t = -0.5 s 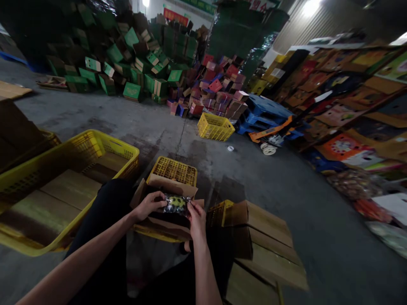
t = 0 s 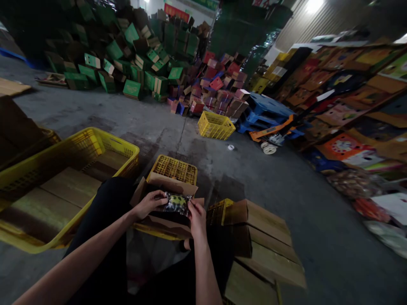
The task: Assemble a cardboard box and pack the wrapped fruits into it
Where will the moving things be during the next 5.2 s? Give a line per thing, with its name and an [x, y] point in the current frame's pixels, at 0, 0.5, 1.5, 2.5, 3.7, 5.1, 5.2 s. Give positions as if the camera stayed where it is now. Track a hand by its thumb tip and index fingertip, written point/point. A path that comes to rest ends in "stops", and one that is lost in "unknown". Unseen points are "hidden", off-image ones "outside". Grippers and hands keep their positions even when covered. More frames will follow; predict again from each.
left hand: [167, 199]/[167, 198] [168, 201]/[170, 199] [168, 201]/[171, 197] [166, 201]/[169, 195] [166, 199]/[167, 196] [165, 197]/[167, 195] [163, 192]/[168, 193]
right hand: [189, 201]/[187, 199] [186, 202]/[184, 201] [183, 203]/[182, 201] [186, 201]/[184, 194] [180, 203]/[179, 201] [179, 205]/[177, 202] [183, 204]/[180, 201]

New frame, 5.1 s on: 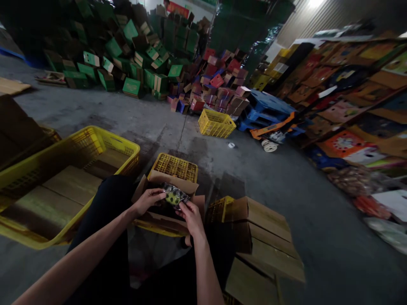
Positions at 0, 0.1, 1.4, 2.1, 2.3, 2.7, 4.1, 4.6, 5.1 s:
plastic-wrapped green fruit: [174, 197] [175, 197] [173, 199] [174, 199] [169, 202] [173, 196] [168, 196] [189, 203] hidden
right hand: [180, 202]/[178, 199] [184, 201]/[181, 199] [182, 201]/[182, 198] [185, 199]/[186, 199] [179, 202]/[180, 192] [177, 203]/[179, 193] [178, 206]/[176, 196] [191, 203]/[192, 195] [178, 205]/[173, 205]

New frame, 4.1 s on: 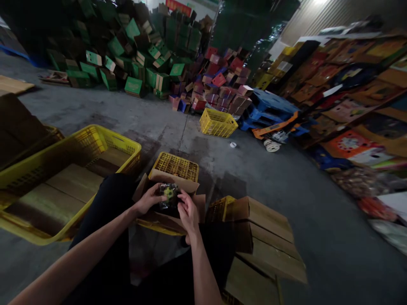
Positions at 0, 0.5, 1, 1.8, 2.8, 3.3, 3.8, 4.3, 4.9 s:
plastic-wrapped green fruit: [169, 195] [189, 202] hidden hidden hidden hidden hidden hidden hidden
plastic-wrapped green fruit: hidden hidden [161, 193] [172, 200] [175, 200] [175, 199] [175, 199] [174, 200] [169, 198]
left hand: [167, 197]/[168, 187] [166, 192]/[167, 185] [165, 192]/[166, 186] [167, 195]/[173, 193] [170, 204]/[172, 192] [168, 196]/[163, 197] [167, 196]/[171, 191] [167, 194]/[171, 192] [162, 185]/[168, 190]
right hand: [178, 204]/[177, 195] [191, 202]/[192, 194] [178, 204]/[174, 204] [185, 199]/[183, 198] [184, 197]/[184, 196] [187, 196]/[186, 195] [186, 196]/[185, 196] [185, 197]/[185, 197] [177, 202]/[175, 201]

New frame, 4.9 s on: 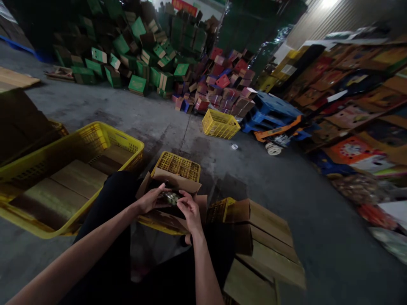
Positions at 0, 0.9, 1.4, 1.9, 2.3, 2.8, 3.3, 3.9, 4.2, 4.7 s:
plastic-wrapped green fruit: [172, 197] [175, 201] [174, 198] [175, 197] [176, 194] [174, 195] [186, 200] hidden hidden hidden
plastic-wrapped yellow-green fruit: hidden hidden hidden hidden hidden hidden [164, 189] [164, 188] [165, 195] [168, 200]
left hand: [166, 185]/[171, 190] [168, 191]/[167, 191] [167, 186]/[163, 189] [168, 191]/[167, 193] [166, 186]/[168, 187] [168, 193]/[169, 183] [165, 187]/[164, 182] stops
right hand: [180, 201]/[179, 201] [185, 197]/[183, 195] [187, 196]/[187, 197] [188, 196]/[188, 196] [185, 198]/[184, 194] [185, 199]/[184, 191] [186, 198]/[187, 198] [166, 207]/[164, 211] [174, 204]/[172, 205] [175, 205]/[172, 204]

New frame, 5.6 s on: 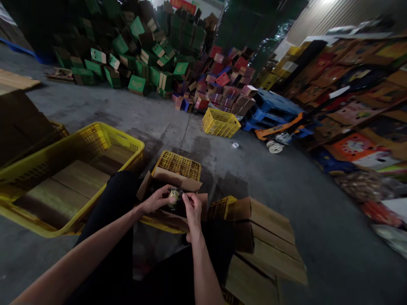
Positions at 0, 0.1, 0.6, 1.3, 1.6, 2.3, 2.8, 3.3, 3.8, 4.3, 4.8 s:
left hand: [175, 199]/[177, 190] [175, 199]/[177, 191] [173, 199]/[176, 193] [171, 190]/[169, 194] [173, 196]/[175, 192] [169, 190]/[165, 194] [171, 191]/[171, 190] [170, 192]/[171, 188] [170, 190]/[173, 187] [171, 198]/[172, 185] [171, 193]/[168, 191]
right hand: [185, 194]/[183, 196] [184, 194]/[183, 194] [190, 193]/[187, 191] [190, 194]/[189, 194] [191, 194]/[191, 193] [185, 196]/[187, 189] [187, 197]/[188, 191] [186, 196]/[184, 193] [182, 199]/[180, 197] [184, 197]/[184, 192] [187, 197]/[187, 196]

